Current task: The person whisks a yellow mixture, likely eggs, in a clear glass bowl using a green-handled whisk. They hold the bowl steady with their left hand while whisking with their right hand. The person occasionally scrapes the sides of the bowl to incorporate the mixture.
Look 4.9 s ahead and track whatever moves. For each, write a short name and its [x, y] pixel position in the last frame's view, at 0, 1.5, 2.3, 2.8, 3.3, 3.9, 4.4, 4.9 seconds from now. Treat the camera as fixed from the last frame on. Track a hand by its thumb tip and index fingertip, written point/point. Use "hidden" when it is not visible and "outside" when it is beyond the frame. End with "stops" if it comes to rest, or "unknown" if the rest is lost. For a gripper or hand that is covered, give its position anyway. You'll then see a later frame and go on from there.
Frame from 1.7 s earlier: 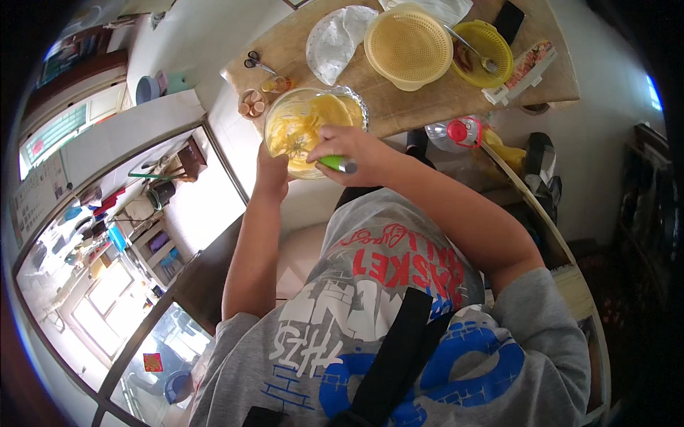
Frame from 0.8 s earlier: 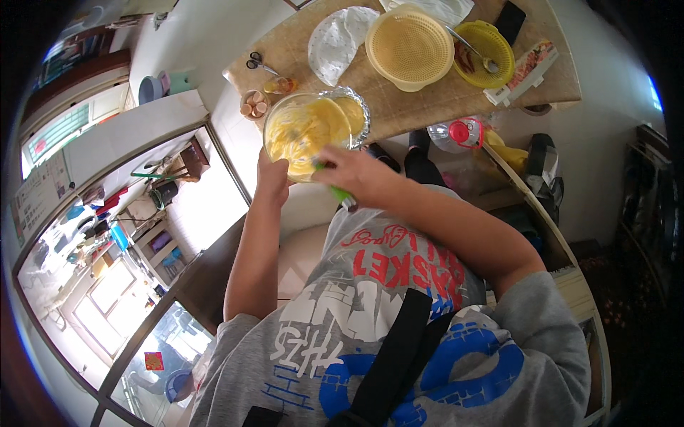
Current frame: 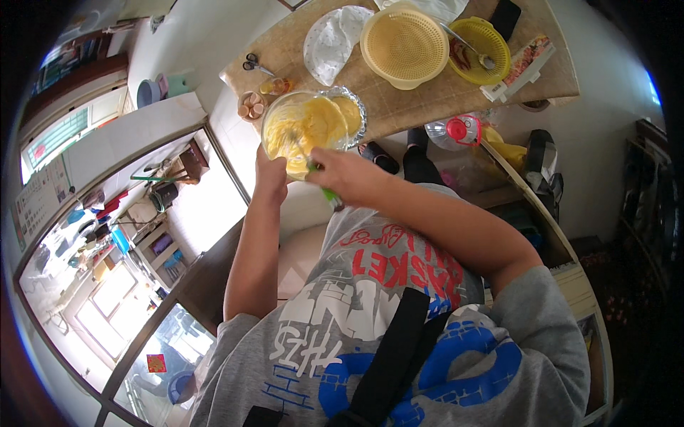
green-handled whisk: [310, 163] [339, 167] [325, 166] [336, 167] [344, 152] [341, 144] [340, 138] [339, 136]
left hand: [289, 157]/[289, 130] [278, 169]/[272, 140] [287, 165]/[282, 137] [284, 154]/[277, 130] [280, 147]/[275, 123] [279, 144]/[270, 112] [270, 137]/[265, 105] [268, 135]/[263, 101]
right hand: [330, 192]/[310, 181] [356, 179]/[346, 179] [346, 185]/[339, 171] [361, 187]/[344, 173] [364, 170]/[355, 157] [361, 165]/[348, 147] [362, 159]/[350, 141] [357, 154]/[346, 137]

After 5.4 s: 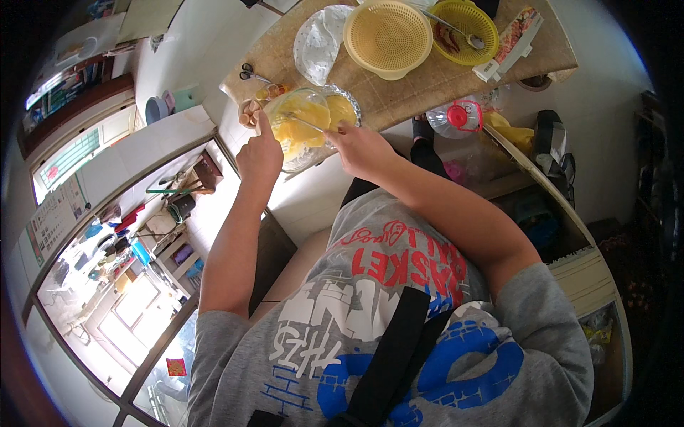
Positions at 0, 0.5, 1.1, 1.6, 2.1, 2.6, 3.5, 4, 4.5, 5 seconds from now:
green-handled whisk: [325, 132] [325, 152] [320, 152] [353, 143] [334, 121] [328, 133] [338, 137] [353, 143] [361, 136] [360, 139]
left hand: [270, 142]/[259, 114] [275, 141]/[263, 109] [275, 138]/[264, 105] [271, 138]/[260, 105] [274, 137]/[265, 104] [276, 135]/[266, 101] [273, 134]/[261, 102] [267, 133]/[258, 102] [266, 128]/[257, 101] [267, 127]/[257, 99]
right hand: [344, 148]/[331, 131] [342, 165]/[332, 155] [337, 172]/[335, 161] [371, 165]/[370, 153] [351, 142]/[342, 128] [351, 153]/[343, 141] [353, 155]/[346, 143] [373, 161]/[361, 147] [383, 157]/[373, 142] [378, 158]/[364, 142]

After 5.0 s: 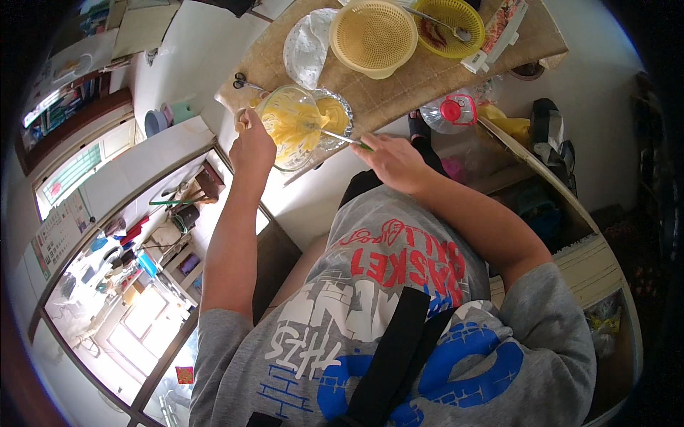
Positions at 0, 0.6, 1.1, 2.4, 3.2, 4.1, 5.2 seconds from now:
clear glass mixing bowl: [286, 126] [288, 126] [290, 125] [292, 120] [283, 120] [271, 128] [269, 133]
green-handled whisk: [353, 142] [331, 153] [318, 144] [328, 134] [333, 139] [340, 147] [344, 141]
left hand: [260, 136]/[249, 109] [262, 135]/[249, 109] [265, 135]/[252, 108] [268, 131]/[256, 100] [257, 132]/[244, 104] [244, 141]/[229, 113] [243, 151]/[226, 125]
right hand: [371, 159]/[356, 144] [348, 169]/[337, 156] [333, 163]/[330, 153] [339, 156]/[336, 143] [345, 154]/[338, 144] [360, 170]/[356, 153] [361, 161]/[362, 152]

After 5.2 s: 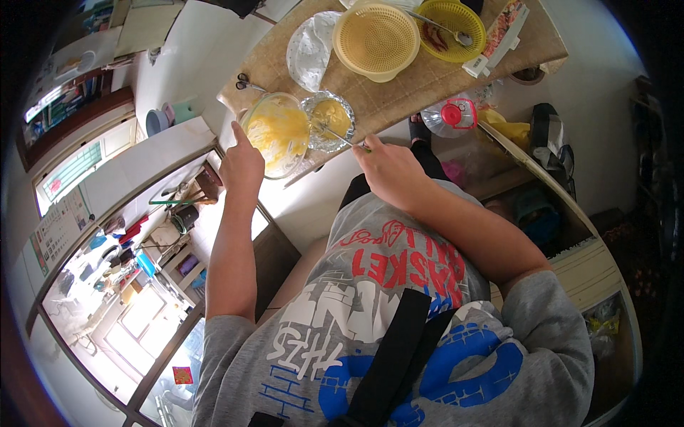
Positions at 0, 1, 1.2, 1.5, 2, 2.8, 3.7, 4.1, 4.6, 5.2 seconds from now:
clear glass mixing bowl: [274, 135] [286, 132] [283, 134] [288, 130] [290, 127] stops
green-handled whisk: [351, 144] [312, 136] [325, 142] [313, 134] [328, 135] [321, 141] [330, 126] [339, 118] [350, 119] [346, 111]
left hand: [248, 153]/[230, 125] [263, 148]/[245, 119] [260, 148]/[243, 120] [265, 146]/[248, 118] [267, 143]/[252, 112] [266, 131]/[252, 104] [270, 139]/[260, 109] [269, 135]/[260, 105] [268, 138]/[255, 108] [267, 139]/[255, 109]
right hand: [367, 165]/[368, 156] [321, 155]/[322, 147] [334, 165]/[337, 160] [323, 154]/[327, 151] [342, 155]/[338, 144] [335, 163]/[334, 152] [354, 130]/[352, 130] [354, 119]/[352, 116] [371, 118]/[369, 114] [368, 114]/[365, 112]

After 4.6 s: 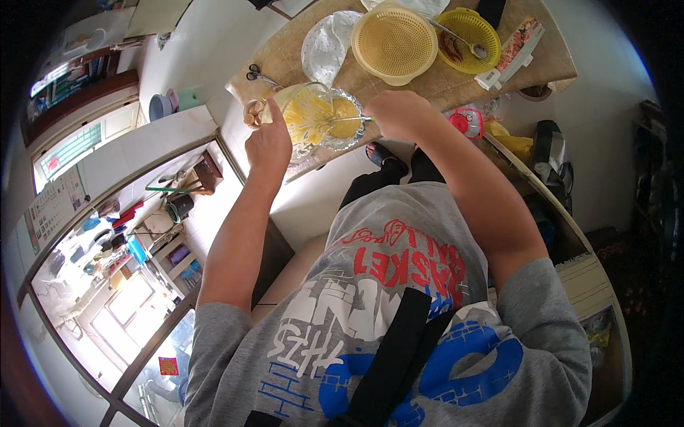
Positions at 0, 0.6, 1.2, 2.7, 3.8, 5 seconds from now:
green-handled whisk: [359, 118] [356, 110] [364, 129] [331, 127] [331, 133] [358, 129]
left hand: [275, 131]/[265, 99] [274, 131]/[265, 101] [268, 130]/[257, 102] [265, 137]/[252, 107] stops
right hand: [381, 119]/[378, 115] [377, 116]/[375, 113] [393, 138]/[382, 128] [357, 136]/[353, 128] [353, 149]/[350, 138] [383, 132]/[370, 128]

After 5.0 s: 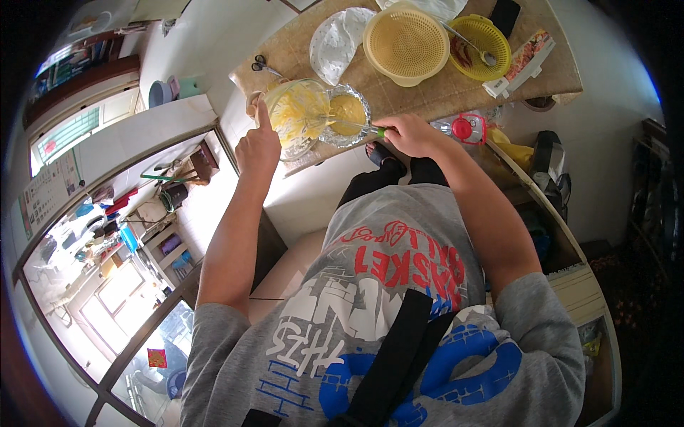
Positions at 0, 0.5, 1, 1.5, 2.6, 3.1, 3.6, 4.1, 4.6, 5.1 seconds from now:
green-handled whisk: [363, 126] [370, 121] [366, 124] [362, 126] [371, 115] [363, 121] [360, 112] [358, 117] [368, 119] [377, 127]
right hand: [389, 131]/[376, 126] [393, 126]/[382, 119] [386, 134]/[387, 121] [388, 136]/[390, 129] [396, 124]/[395, 115] [386, 130]/[385, 121] [385, 114]/[384, 108] [390, 117]/[389, 114] [396, 121]/[396, 117] [405, 131]/[406, 128]

